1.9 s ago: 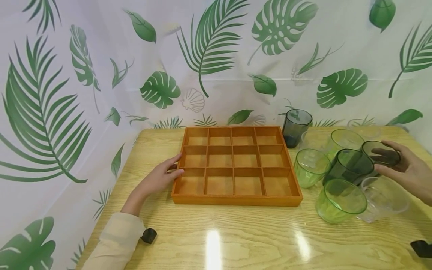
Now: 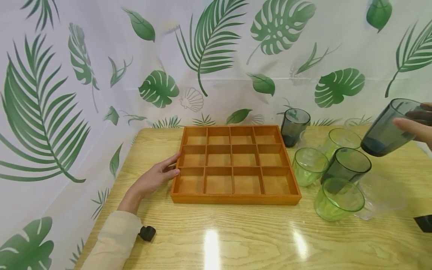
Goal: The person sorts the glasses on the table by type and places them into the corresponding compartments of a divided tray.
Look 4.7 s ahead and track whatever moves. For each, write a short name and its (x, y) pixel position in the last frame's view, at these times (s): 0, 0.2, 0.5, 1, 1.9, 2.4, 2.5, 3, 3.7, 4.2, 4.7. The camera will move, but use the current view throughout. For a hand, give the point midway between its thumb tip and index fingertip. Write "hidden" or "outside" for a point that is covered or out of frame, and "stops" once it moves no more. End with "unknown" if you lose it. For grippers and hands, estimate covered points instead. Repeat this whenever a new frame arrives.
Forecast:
dark gray glass: hidden (386, 124) (370, 120) (339, 122) (271, 130) (241, 139) (238, 140) (228, 145) (224, 138) (222, 131) (221, 124)

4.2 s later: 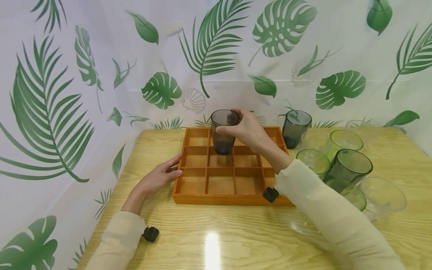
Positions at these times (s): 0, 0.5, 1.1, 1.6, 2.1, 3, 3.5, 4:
right hand: (230, 120) (228, 114) (227, 118) (228, 124) (242, 122) (289, 125) (329, 130) (348, 139)

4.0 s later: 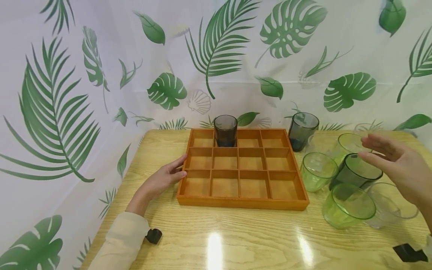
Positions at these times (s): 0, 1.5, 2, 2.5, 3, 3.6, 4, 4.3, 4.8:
dark gray glass: (356, 173) (357, 174) (375, 155) (378, 150) (355, 148) (298, 151) (272, 158) (261, 163) (258, 153)
right hand: (357, 142) (350, 159) (372, 137) (376, 130) (351, 128) (297, 133) (270, 140) (260, 144) (258, 136)

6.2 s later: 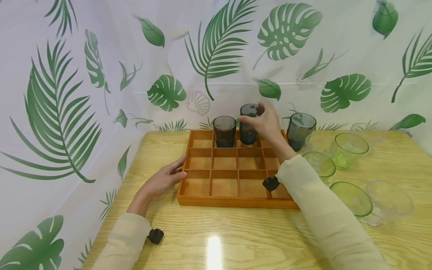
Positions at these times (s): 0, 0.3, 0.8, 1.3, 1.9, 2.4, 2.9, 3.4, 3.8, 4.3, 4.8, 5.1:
dark gray glass: (300, 131) (300, 131) (300, 131) (300, 131) (300, 131) (300, 131) (302, 132) (301, 131) (307, 121) (311, 115) (295, 118) (282, 119)
right hand: (253, 112) (251, 119) (256, 117) (272, 108) (310, 104) (305, 115) (300, 121) (300, 122) (307, 110) (311, 103) (295, 105) (284, 107)

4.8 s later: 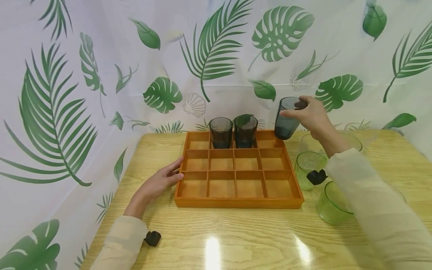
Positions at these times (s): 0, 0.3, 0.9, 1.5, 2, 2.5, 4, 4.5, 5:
dark gray glass: (289, 118) (277, 119) (272, 123) (270, 131) stops
clear glass: (386, 195) (386, 195) (386, 195) (386, 195) (386, 195) (386, 195) (386, 195) (376, 198) (377, 190)
right hand: (290, 106) (279, 107) (274, 112) (271, 125) (281, 114) (313, 119) (369, 179) (367, 187) (370, 179)

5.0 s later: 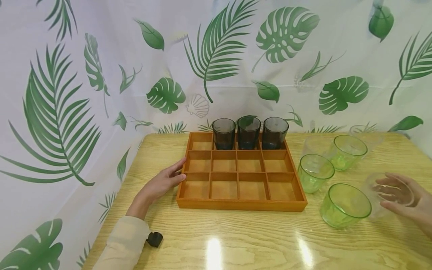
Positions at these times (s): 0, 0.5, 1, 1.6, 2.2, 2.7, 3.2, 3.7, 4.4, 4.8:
clear glass: (386, 197) (395, 176) (381, 167) (361, 161) (333, 163) (305, 167) (272, 173) (246, 178) (225, 186) (226, 177)
right hand: (375, 182) (388, 163) (379, 154) (358, 150) (328, 152) (302, 156) (269, 161) (246, 167) (228, 174) (228, 166)

